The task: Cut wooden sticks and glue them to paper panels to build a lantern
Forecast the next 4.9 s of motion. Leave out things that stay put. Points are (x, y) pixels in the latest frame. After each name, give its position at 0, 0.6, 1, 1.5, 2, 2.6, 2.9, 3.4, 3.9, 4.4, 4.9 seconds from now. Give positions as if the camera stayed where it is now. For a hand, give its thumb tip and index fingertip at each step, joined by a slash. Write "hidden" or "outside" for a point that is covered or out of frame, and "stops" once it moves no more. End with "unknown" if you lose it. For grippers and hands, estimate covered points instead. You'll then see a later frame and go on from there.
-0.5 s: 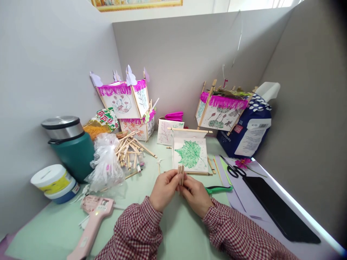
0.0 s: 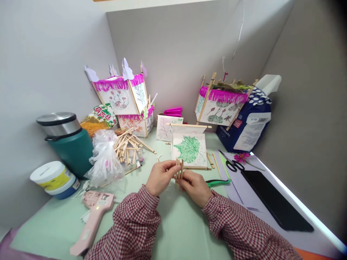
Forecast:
green-handled pruning shears: (213, 183) (213, 183) (213, 183) (213, 183) (213, 183) (213, 183) (207, 175) (187, 177) (186, 180) (187, 180) (189, 177)
wooden stick: (179, 170) (179, 167) (177, 170) (165, 169) (161, 165) (162, 163) (160, 162) (156, 158) stops
wooden stick: (182, 170) (182, 168) (179, 170) (178, 176) (175, 189) stops
wooden stick: (177, 170) (178, 167) (175, 169) (166, 172) (169, 174) (178, 185) stops
left hand: (181, 167)/(185, 168) (183, 169)/(187, 168) (181, 168)/(184, 166) (164, 156)/(167, 157) (158, 154)/(160, 155) (165, 158)/(167, 163) (161, 156)/(166, 161) (161, 156)/(167, 159) stops
right hand: (177, 179)/(178, 185) (175, 181)/(173, 186) (176, 180)/(174, 181) (177, 179)/(180, 188) (177, 179)/(173, 179) (217, 216)/(205, 180) (218, 189)/(205, 165) (195, 188)/(187, 168) (194, 190)/(187, 171) (195, 193)/(186, 178) (197, 192)/(186, 172)

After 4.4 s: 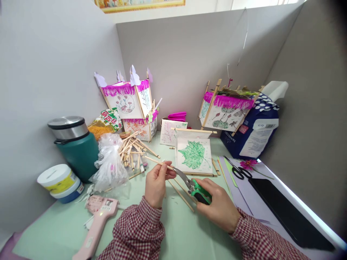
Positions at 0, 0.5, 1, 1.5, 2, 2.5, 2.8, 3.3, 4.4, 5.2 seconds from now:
green-handled pruning shears: (194, 188) (197, 185) (195, 188) (195, 187) (195, 188) (195, 191) (195, 191) (194, 192) (195, 188) (213, 177)
wooden stick: (162, 164) (161, 163) (163, 163) (162, 163) (162, 163) (165, 166) (166, 166) (165, 167) (165, 168) (194, 185)
left hand: (168, 163)/(172, 164) (166, 162)/(171, 164) (168, 163)/(173, 165) (167, 163)/(172, 164) (168, 163)/(171, 164) (170, 164)/(174, 166) (171, 164)/(175, 166) (169, 164)/(173, 167) (166, 162)/(172, 162) (194, 179)/(199, 194)
right hand: (202, 202)/(192, 185) (204, 200)/(192, 179) (201, 199)/(193, 175) (201, 199)/(192, 178) (201, 198)/(193, 175) (200, 199)/(191, 176) (199, 200)/(192, 178) (200, 199)/(192, 178) (200, 198)/(193, 175) (216, 192)/(201, 170)

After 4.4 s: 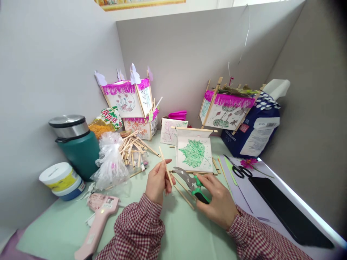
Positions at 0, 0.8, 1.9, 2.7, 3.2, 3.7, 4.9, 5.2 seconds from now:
green-handled pruning shears: (196, 186) (214, 175) (195, 185) (193, 190) (193, 189) (194, 187) (196, 186) (207, 178)
wooden stick: (166, 167) (194, 183) (177, 166) (181, 165) (182, 165) (182, 163) (184, 165) (185, 171)
left hand: (166, 160)/(172, 160) (194, 177)/(199, 192) (180, 170)/(185, 170) (183, 174)/(187, 168) (183, 173)/(188, 169) (182, 173)/(186, 166) (180, 175)/(184, 166) (180, 172)/(184, 171)
right hand: (201, 196)/(194, 174) (217, 190)/(202, 168) (192, 194)/(194, 174) (197, 186)/(201, 193) (195, 184)/(204, 195) (198, 182)/(206, 194) (199, 181)/(206, 192) (210, 171)/(206, 173)

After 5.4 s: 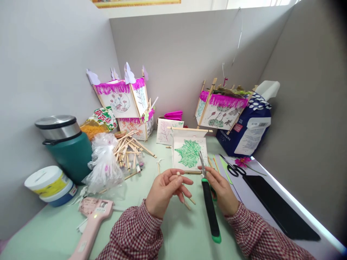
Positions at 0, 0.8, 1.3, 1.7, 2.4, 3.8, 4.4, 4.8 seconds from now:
green-handled pruning shears: (204, 179) (199, 183) (195, 182) (192, 178) (192, 183) (192, 183) (195, 187) (198, 188)
wooden stick: (179, 176) (171, 198) (176, 208) (178, 191) (172, 173) (172, 171) (174, 170) (175, 169)
left hand: (184, 176)/(184, 173) (180, 172)/(183, 176) (191, 179)/(191, 185) (193, 180)/(190, 174) (177, 171)/(180, 166) stops
right hand: (205, 172)/(199, 169) (199, 185)/(197, 193) (191, 188)/(194, 174) (191, 196)/(197, 166) (198, 195)/(196, 172) (201, 200)/(189, 177) (207, 209)/(190, 191) (210, 211)/(190, 194)

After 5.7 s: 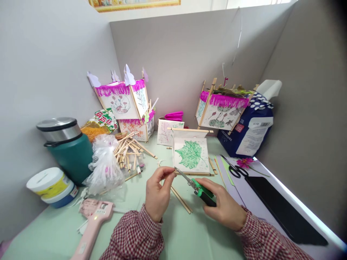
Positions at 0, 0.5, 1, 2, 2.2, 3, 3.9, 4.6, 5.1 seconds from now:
green-handled pruning shears: (197, 188) (199, 184) (202, 183) (215, 174) (196, 182) (191, 191) stops
wooden stick: (173, 172) (173, 173) (176, 181) (182, 170) (175, 168) (170, 167) (174, 165) (174, 165) (171, 165)
left hand: (175, 173)/(175, 172) (173, 171)/(176, 170) (163, 166)/(162, 165) (182, 178)/(183, 179) (179, 174)/(178, 176) (178, 175)/(175, 178) (178, 173)/(179, 171) (179, 175)/(179, 175) (177, 173)/(177, 172)
right hand: (208, 206)/(192, 183) (207, 202)/(192, 180) (208, 208)/(194, 188) (209, 180)/(208, 166) (198, 193)/(196, 173) (194, 202)/(191, 187) (197, 199)/(193, 177) (194, 200)/(191, 185) (194, 200)/(192, 180)

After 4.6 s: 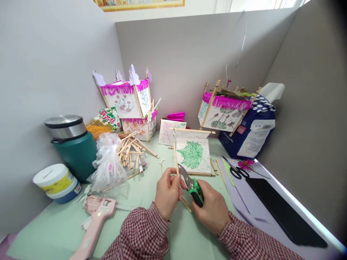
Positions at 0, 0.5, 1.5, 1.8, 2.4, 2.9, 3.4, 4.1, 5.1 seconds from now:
left hand: (181, 174)/(181, 174) (179, 172)/(179, 171) (179, 173)/(178, 174) (180, 175)/(181, 175) (179, 171)/(179, 170) (182, 175)/(182, 169) (177, 173)/(178, 166) stops

